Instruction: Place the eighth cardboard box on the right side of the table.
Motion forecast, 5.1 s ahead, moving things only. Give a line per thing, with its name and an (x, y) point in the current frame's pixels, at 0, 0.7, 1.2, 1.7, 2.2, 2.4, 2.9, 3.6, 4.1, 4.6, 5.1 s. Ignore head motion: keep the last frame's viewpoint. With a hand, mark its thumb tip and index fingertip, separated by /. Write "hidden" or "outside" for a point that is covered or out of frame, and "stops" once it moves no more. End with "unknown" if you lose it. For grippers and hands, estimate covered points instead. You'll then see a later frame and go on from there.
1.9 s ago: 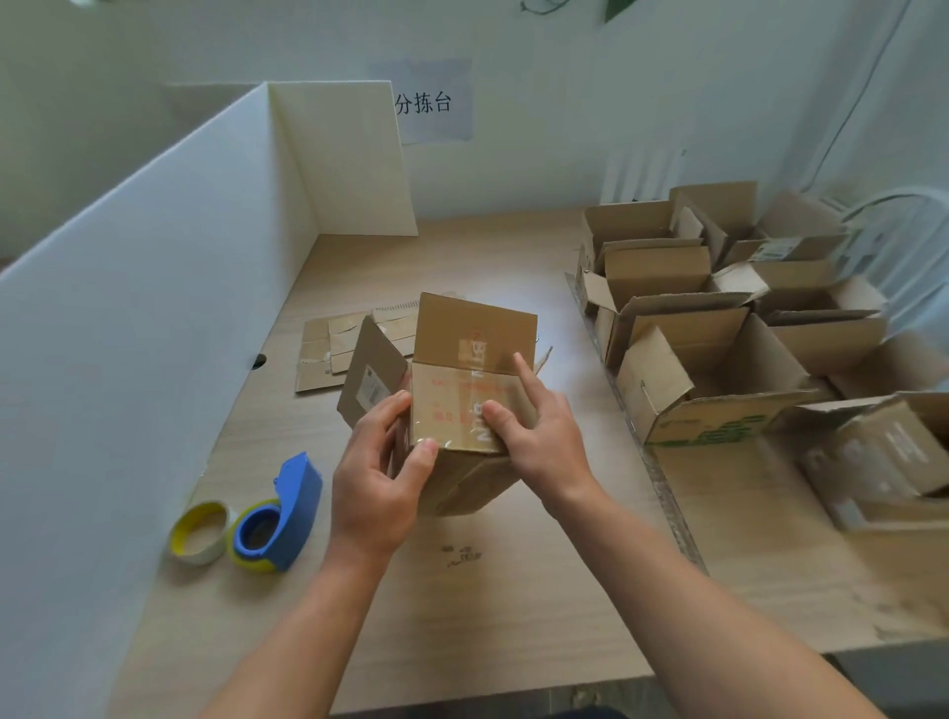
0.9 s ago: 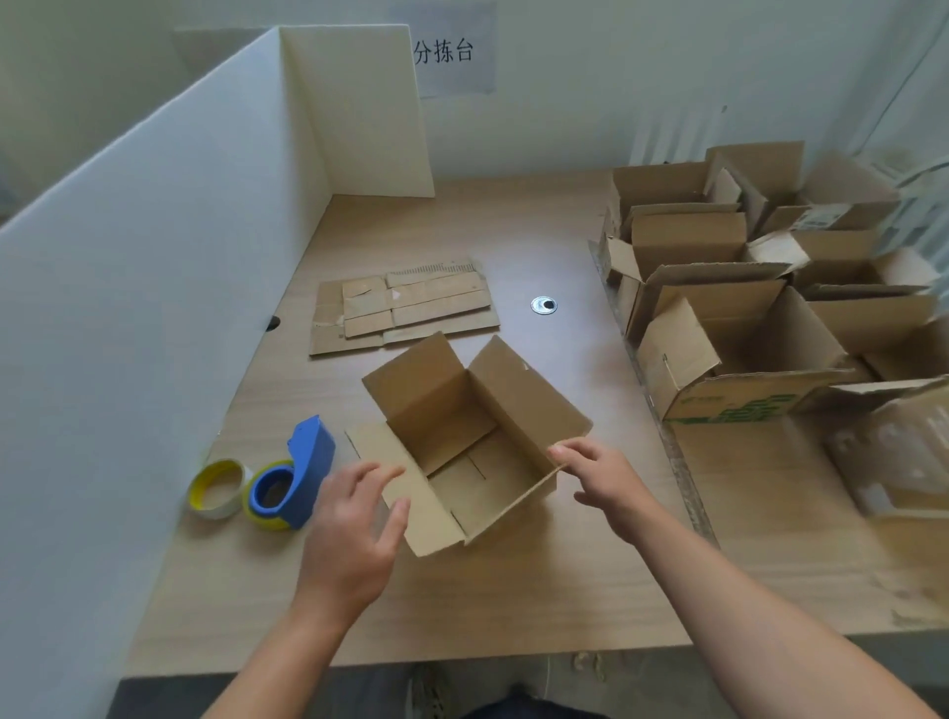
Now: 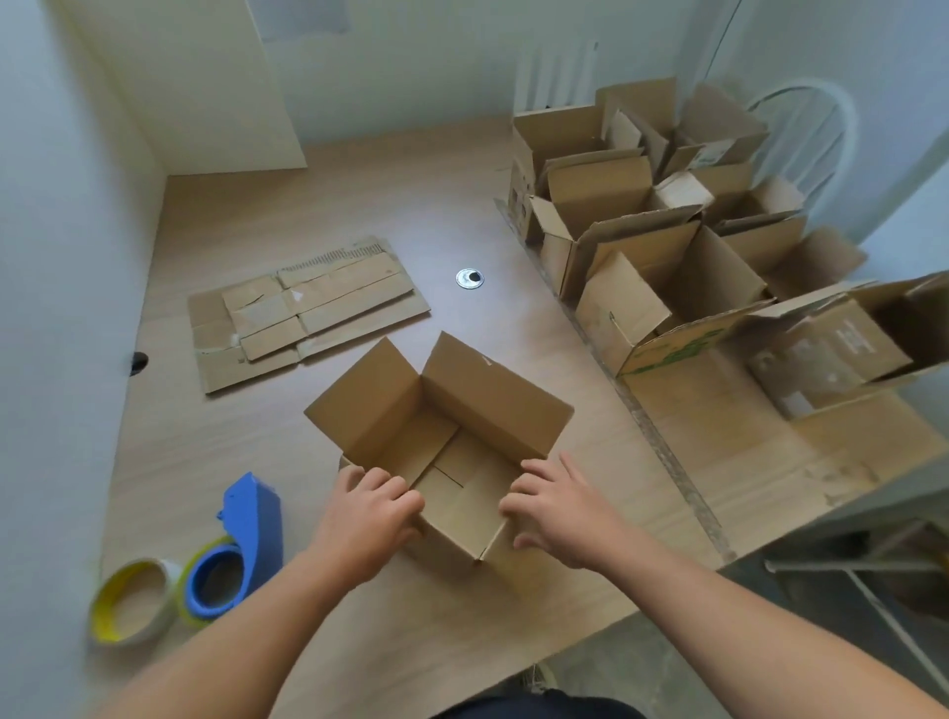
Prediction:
small brown cardboard box with white lettering: (442, 452) (437, 473) (448, 497) (462, 480) (522, 467) (567, 468) (660, 468) (664, 481) (666, 483) (671, 408) (697, 390)
open cardboard box with green print: (675, 301) (675, 301) (675, 301) (675, 301) (675, 301) (675, 301) (675, 301) (686, 303) (668, 293) (661, 285) (661, 285)
left hand: (407, 547)/(404, 521) (375, 456)/(364, 410) (376, 470)/(364, 429) (381, 478)/(370, 433) (450, 472)/(427, 426) (503, 475)/(471, 418) (622, 500)/(615, 432) (614, 485)/(590, 451) (600, 467)/(587, 432) (624, 413)/(614, 392) (662, 391)/(649, 366)
right hand: (510, 543)/(503, 513) (487, 446)/(493, 395) (476, 441)/(493, 409) (435, 597)/(442, 514) (542, 575)/(532, 507) (617, 578)/(588, 509) (758, 522)/(749, 527) (762, 363)/(744, 325) (688, 316)/(682, 314) (757, 383)/(734, 361) (796, 418)/(765, 393)

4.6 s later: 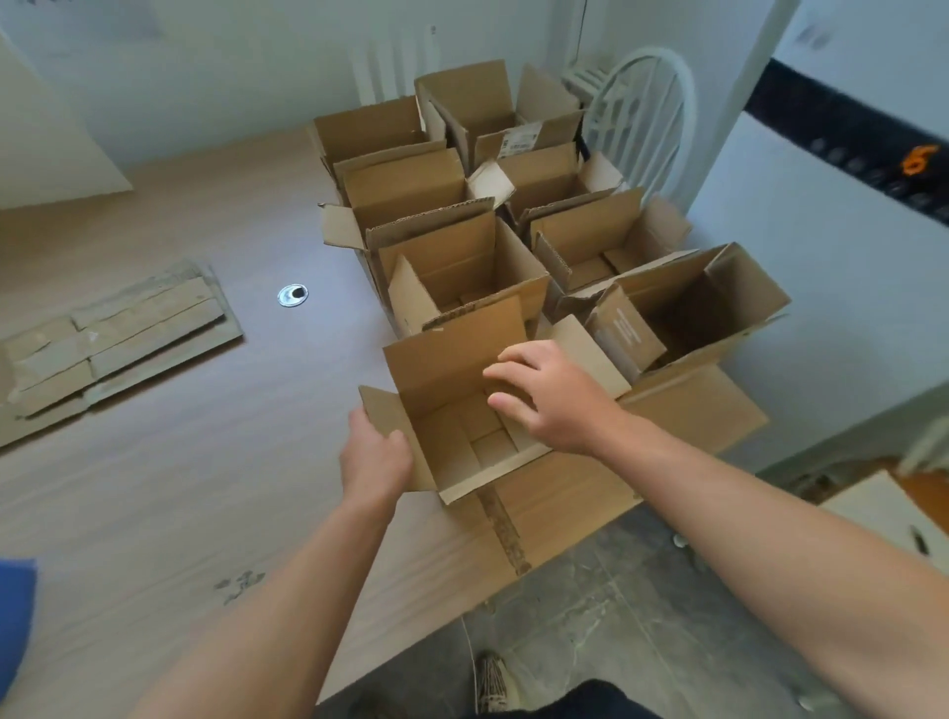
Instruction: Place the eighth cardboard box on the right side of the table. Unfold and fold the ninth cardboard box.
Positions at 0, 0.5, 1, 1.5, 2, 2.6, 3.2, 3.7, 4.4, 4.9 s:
small brown cardboard box with white lettering: (477, 415) (504, 393) (522, 392) stops
small cardboard box with torn corrugated flap: (116, 341) (116, 341) (116, 341) (116, 341) (116, 341) (116, 339) (154, 370) (172, 452) (198, 497) (207, 504)
left hand: (385, 437)/(380, 414) (423, 408)/(419, 380) (400, 403)/(384, 385) (123, 463)/(125, 433) outside/(4, 390) (42, 373)/(28, 369) (82, 400)/(53, 406) (98, 528)/(47, 454) (127, 569)/(111, 541) (109, 502)/(97, 480)
right hand: (493, 393)/(487, 369) (534, 427)/(532, 397) (493, 395)/(493, 371) (224, 428)/(235, 408) (142, 339)/(169, 341) (181, 303)/(205, 295) (209, 336)/(236, 323) (225, 427)/(249, 372) (267, 478)/(272, 428) (271, 465)/(293, 411)

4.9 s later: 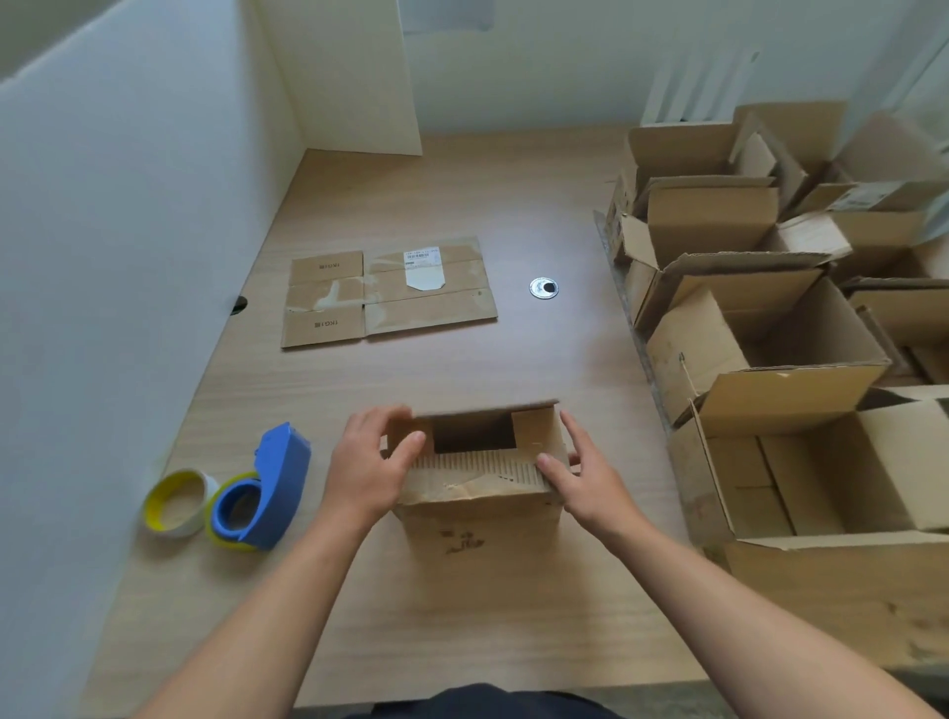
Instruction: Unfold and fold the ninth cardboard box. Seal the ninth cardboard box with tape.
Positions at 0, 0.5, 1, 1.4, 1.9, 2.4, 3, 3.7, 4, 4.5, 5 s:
small cardboard box with torn corrugated flap: (474, 463) (488, 457) (501, 467) (477, 461) (478, 477) (472, 487) (469, 488) (467, 487) (468, 486) (465, 486) (495, 486)
blue tape dispenser: (262, 491) (262, 491) (262, 491) (262, 491) (262, 491) (262, 491) (262, 491) (285, 486) (313, 482) (337, 471) (436, 487)
left hand: (421, 433)/(412, 409) (441, 470)/(435, 443) (455, 484)/(448, 452) (417, 459)/(410, 430) (437, 508)/(431, 471) (428, 508)/(410, 469) (345, 468)/(321, 431) (314, 507)/(296, 444) (347, 494)/(328, 449) (346, 496)/(340, 438) (426, 525)/(457, 479)
right hand: (539, 451)/(563, 406) (557, 442)/(566, 410) (576, 442)/(574, 419) (545, 420)/(539, 395) (545, 457)/(551, 413) (470, 503)/(468, 452) (462, 501)/(456, 467) (460, 501)/(456, 470) (459, 501)/(455, 470) (470, 477)/(463, 446) (487, 478)/(477, 460)

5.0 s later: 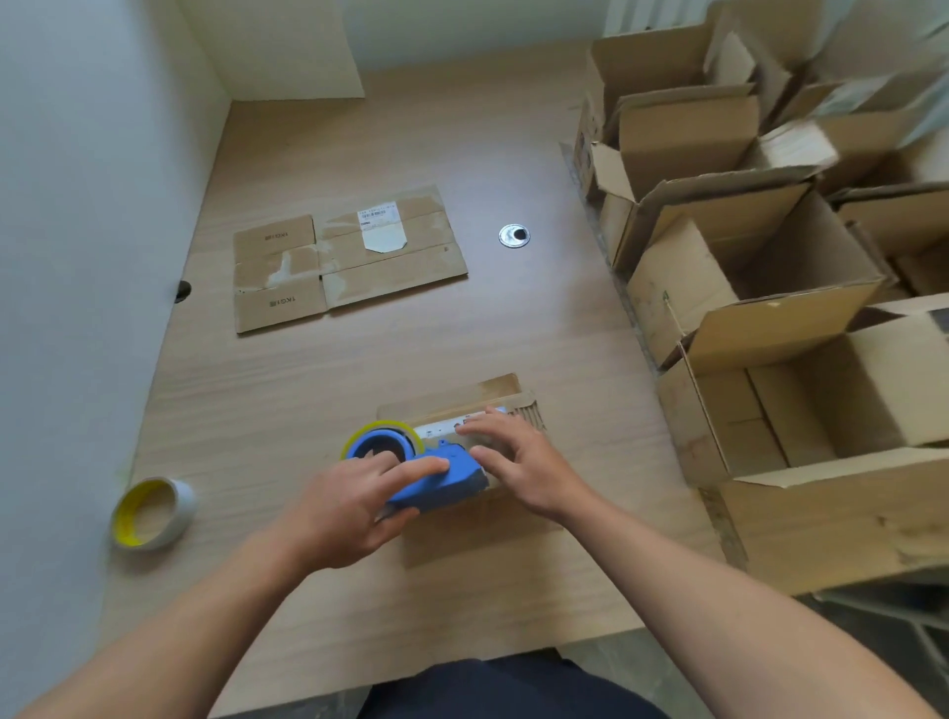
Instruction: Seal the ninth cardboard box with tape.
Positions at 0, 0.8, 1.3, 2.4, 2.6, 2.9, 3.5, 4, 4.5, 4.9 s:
small cardboard box with torn corrugated flap: (474, 452) (474, 452) (474, 452) (474, 452) (474, 452) (474, 452) (473, 462) (452, 472) (447, 479) (442, 483)
blue tape dispenser: (418, 468) (419, 470) (435, 467) (428, 465) (429, 464) (428, 463) (407, 470) (290, 506) (283, 520) (267, 535)
left hand: (413, 508)/(440, 457) (412, 513)/(445, 466) (423, 479)/(451, 420) (438, 453)/(466, 407) (442, 453)/(469, 408) (444, 451)/(469, 408) (416, 457)/(448, 424) (301, 492)/(343, 458) (289, 504)/(330, 470) (279, 520)/(311, 486)
right hand: (473, 450)/(460, 432) (474, 453)/(471, 455) (490, 436)/(488, 447) (559, 426)/(563, 438) (555, 431)/(559, 447) (553, 424)/(580, 408) (539, 422)/(538, 408) (531, 420)/(527, 408) (525, 421)/(523, 409) (522, 422)/(519, 409)

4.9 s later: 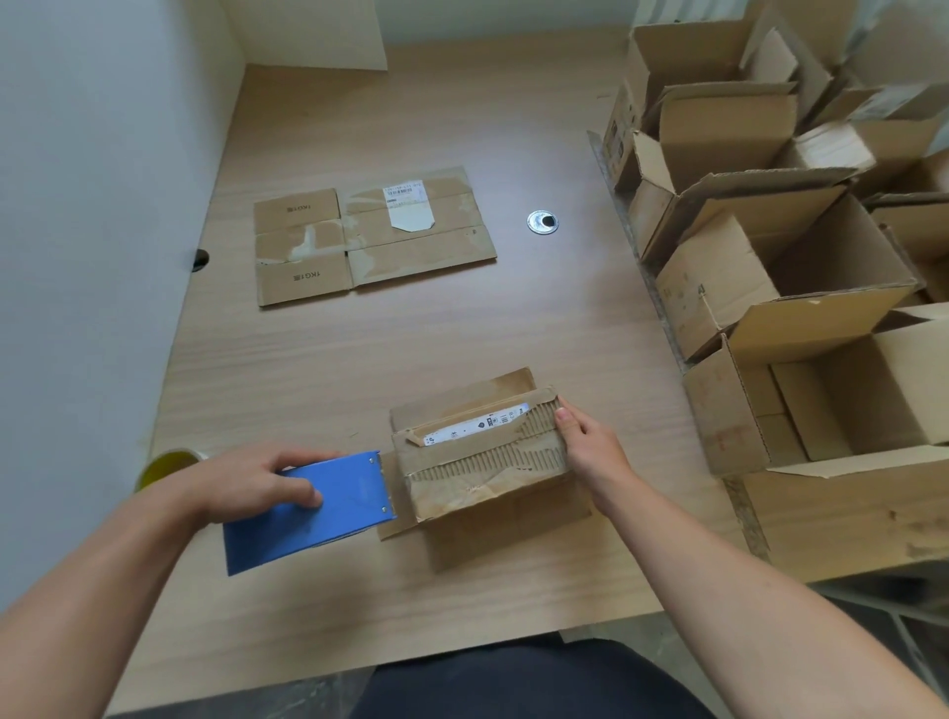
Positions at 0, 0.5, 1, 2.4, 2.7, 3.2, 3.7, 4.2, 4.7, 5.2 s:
small cardboard box with torn corrugated flap: (482, 464) (481, 463) (481, 460) (481, 455) (494, 445) (490, 437) (491, 412) (491, 397) (491, 380) (491, 380)
blue tape dispenser: (310, 510) (334, 508) (336, 509) (348, 506) (361, 498) (317, 510) (320, 505) (370, 473) (411, 446) (432, 442)
left hand: (323, 495)/(357, 462) (347, 493)/(377, 462) (353, 487)/(378, 461) (368, 475)/(380, 461) (377, 467)/(380, 440) (320, 473)/(318, 441) (321, 478)/(314, 434) (368, 457)/(365, 405) (419, 471)/(424, 415) (437, 481)/(456, 432)
right hand: (556, 407)/(550, 395) (556, 408)/(544, 397) (554, 407)/(543, 398) (555, 402)/(542, 394) (567, 388)/(554, 389) (462, 420)/(466, 381) (464, 477)/(442, 419) (535, 460)/(486, 420) (487, 407)/(470, 364) (487, 405)/(473, 376)

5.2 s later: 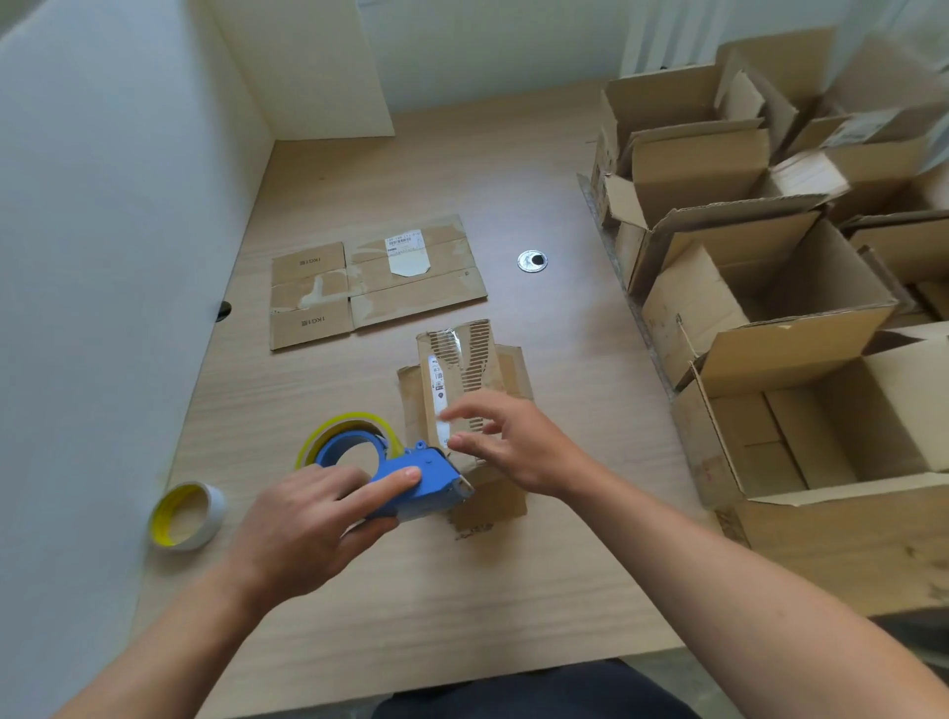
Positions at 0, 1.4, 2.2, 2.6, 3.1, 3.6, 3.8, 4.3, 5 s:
small cardboard box with torn corrugated flap: (464, 412) (464, 412) (460, 407) (441, 402) (429, 394) (429, 391) (429, 393) (443, 396) (477, 426)
blue tape dispenser: (389, 471) (374, 488) (376, 485) (378, 491) (378, 492) (313, 503) (335, 480) (382, 447) (392, 466)
left hand: (393, 508)/(410, 462) (391, 464)/(408, 446) (393, 463)/(412, 443) (392, 470)/(410, 446) (381, 476)/(400, 442) (319, 484)/(335, 445) (342, 459)/(352, 422) (389, 437)/(392, 410) (393, 452)/(391, 420)
right hand: (448, 436)/(437, 409) (519, 446)/(526, 457) (502, 448)/(517, 454) (492, 449)/(456, 415) (464, 459)/(440, 422) (458, 455)/(447, 421) (455, 464)/(444, 421) (451, 463)/(441, 423) (448, 444)/(460, 409)

